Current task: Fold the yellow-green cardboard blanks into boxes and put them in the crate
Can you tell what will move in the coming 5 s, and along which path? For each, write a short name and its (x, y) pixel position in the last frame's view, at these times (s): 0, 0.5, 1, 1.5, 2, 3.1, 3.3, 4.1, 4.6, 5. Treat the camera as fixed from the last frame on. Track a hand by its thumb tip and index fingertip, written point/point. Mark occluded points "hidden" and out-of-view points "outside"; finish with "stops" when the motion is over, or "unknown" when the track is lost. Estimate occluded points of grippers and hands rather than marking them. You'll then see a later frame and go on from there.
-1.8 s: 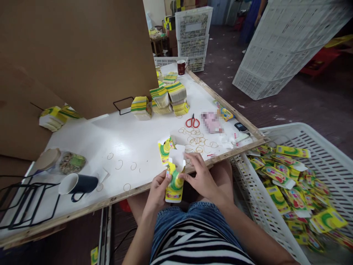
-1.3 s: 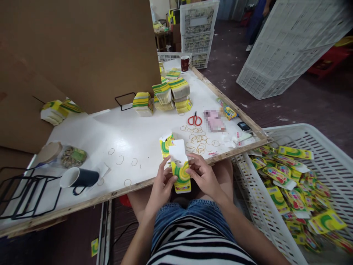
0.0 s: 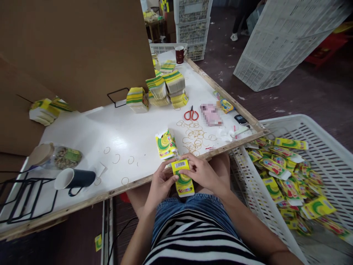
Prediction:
yellow-green cardboard box blank: (183, 179) (222, 157) hidden hidden hidden hidden hidden hidden hidden hidden
yellow-green cardboard box blank: (165, 144) (165, 144) (168, 146) (176, 173) (176, 178) (177, 169) (178, 163) (184, 176) (182, 176) (190, 175)
left hand: (180, 176)/(176, 160) (177, 165)/(176, 154) (168, 165)/(174, 160) (168, 171)/(177, 166) (171, 174)/(179, 168) (171, 164)/(167, 157) (175, 167)/(166, 156) (180, 174)/(178, 160) (179, 174)/(177, 160) (186, 172)/(186, 158)
right hand: (182, 168)/(180, 161) (231, 152)/(229, 150) (199, 154)/(193, 159) (182, 172)/(185, 171) (182, 170)/(175, 161) (179, 163)/(181, 167) (182, 161)/(182, 155) (189, 160)/(183, 160) (182, 168)/(178, 160) (198, 160)/(192, 157)

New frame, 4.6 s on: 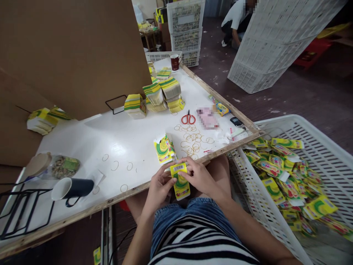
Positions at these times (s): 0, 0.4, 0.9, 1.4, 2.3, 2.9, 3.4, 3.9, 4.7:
yellow-green cardboard box blank: (180, 181) (190, 180) hidden hidden hidden hidden hidden hidden hidden
yellow-green cardboard box blank: (163, 149) (163, 149) (162, 149) (175, 171) (174, 183) (172, 185) (169, 189) (168, 188) (176, 174)
left hand: (178, 179)/(176, 164) (185, 177)/(185, 162) (164, 164)/(167, 160) (167, 177)/(167, 165) (170, 184)/(177, 175) (169, 183)/(175, 178) (166, 182)/(173, 180) (166, 182)/(171, 178) (173, 179)/(160, 162)
right hand: (181, 173)/(177, 164) (197, 164)/(191, 162) (212, 154)/(209, 154) (184, 172)/(182, 174) (181, 177)/(177, 176) (180, 179)/(175, 178) (177, 181)/(173, 181) (176, 180)/(174, 180) (183, 172)/(180, 158)

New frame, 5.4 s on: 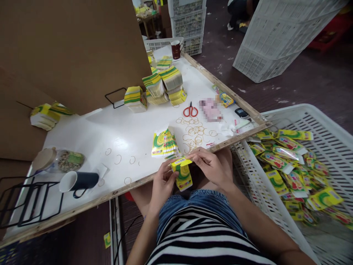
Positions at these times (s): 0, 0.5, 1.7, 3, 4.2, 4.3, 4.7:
yellow-green cardboard box blank: hidden hidden (172, 154) (182, 166) (188, 175) (189, 174) hidden
left hand: (179, 173)/(176, 161) (182, 173)/(177, 159) (168, 166)/(167, 170) (178, 170)/(168, 153) (184, 173)/(180, 156) (185, 174)/(182, 157) (170, 159)/(162, 145)
right hand: (190, 159)/(186, 162) (185, 165)/(184, 161) (172, 163)/(167, 146) (186, 163)/(184, 150) (186, 164)/(182, 156) (186, 163)/(182, 157) (264, 138)/(280, 124)

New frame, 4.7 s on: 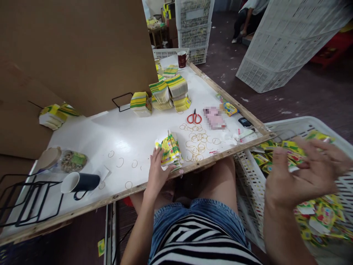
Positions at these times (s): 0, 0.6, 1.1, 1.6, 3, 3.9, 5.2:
yellow-green cardboard box blank: (164, 151) (188, 157) (177, 176) (180, 171) (186, 178) (266, 148) (272, 166)
yellow-green cardboard box blank: hidden (164, 149) (164, 149) (164, 149) (164, 149) (167, 151) (183, 170)
left hand: (173, 164)/(166, 150) (184, 183)/(186, 172) (168, 182)/(181, 173) (179, 172)/(177, 167) (185, 180)/(182, 165) (174, 163)/(163, 149) (171, 173)/(174, 160)
right hand: (271, 149)/(288, 136) (196, 164)/(194, 164) (187, 175)/(187, 174) (187, 175)/(187, 179) (191, 174)/(185, 164) (260, 152)/(267, 144) (192, 173)/(194, 167)

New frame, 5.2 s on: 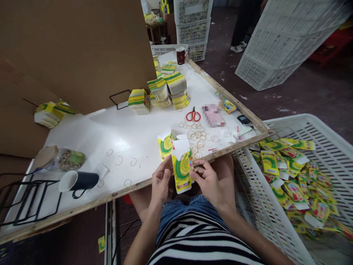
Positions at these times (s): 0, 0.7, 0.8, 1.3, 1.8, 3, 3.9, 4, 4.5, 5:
yellow-green cardboard box blank: (181, 168) (183, 169) (185, 168) (191, 183) (187, 176) hidden hidden hidden hidden hidden
yellow-green cardboard box blank: (165, 146) (165, 146) (165, 146) (165, 146) (165, 146) (169, 148) (182, 175) (183, 177) (184, 174) (182, 172)
left hand: (170, 171)/(173, 158) (180, 170)/(178, 164) (181, 172)/(170, 159) (187, 185)/(181, 167) (184, 177)/(181, 164) (168, 162)/(171, 158) (181, 177)/(186, 164) (183, 179)/(188, 165) (181, 174)/(182, 165) (181, 170)/(180, 168)
right hand: (191, 171)/(192, 165) (189, 171)/(188, 176) (189, 170)/(189, 170) (192, 169)/(191, 175) (189, 171)/(186, 162) (211, 155)/(207, 153) (187, 174)/(186, 165) (186, 175)/(185, 165) (187, 172)/(186, 174) (186, 170)/(187, 175)

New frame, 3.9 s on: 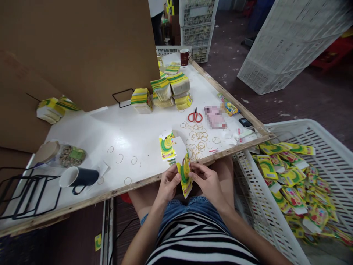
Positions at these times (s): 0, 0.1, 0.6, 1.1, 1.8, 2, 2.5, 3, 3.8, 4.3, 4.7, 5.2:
yellow-green cardboard box blank: (184, 173) (185, 175) (185, 173) (184, 171) (188, 175) (194, 188) (194, 183) (190, 174) (204, 176) hidden hidden hidden
yellow-green cardboard box blank: (167, 146) (167, 146) (167, 146) (167, 146) (167, 146) (167, 146) (167, 146) (167, 146) (167, 146) (168, 145) (173, 147) (184, 170)
left hand: (182, 176)/(187, 163) (184, 178)/(189, 165) (181, 173)/(182, 164) (182, 169)/(180, 167) (183, 180)/(177, 160) (188, 191)/(185, 174) (188, 187)/(181, 166) (186, 177)/(183, 162) (197, 177)/(196, 162) (171, 161)/(170, 150) (166, 166)/(172, 160) (174, 170)/(179, 159)
right hand: (188, 173)/(187, 164) (187, 175)/(186, 165) (188, 171)/(187, 173) (187, 170)/(188, 175) (192, 172)/(187, 161) (195, 175)/(190, 177) (194, 168)/(193, 154) (191, 171)/(187, 161) (204, 167)/(199, 163) (262, 146)/(269, 138) (194, 158)/(188, 163) (193, 165)/(193, 161)

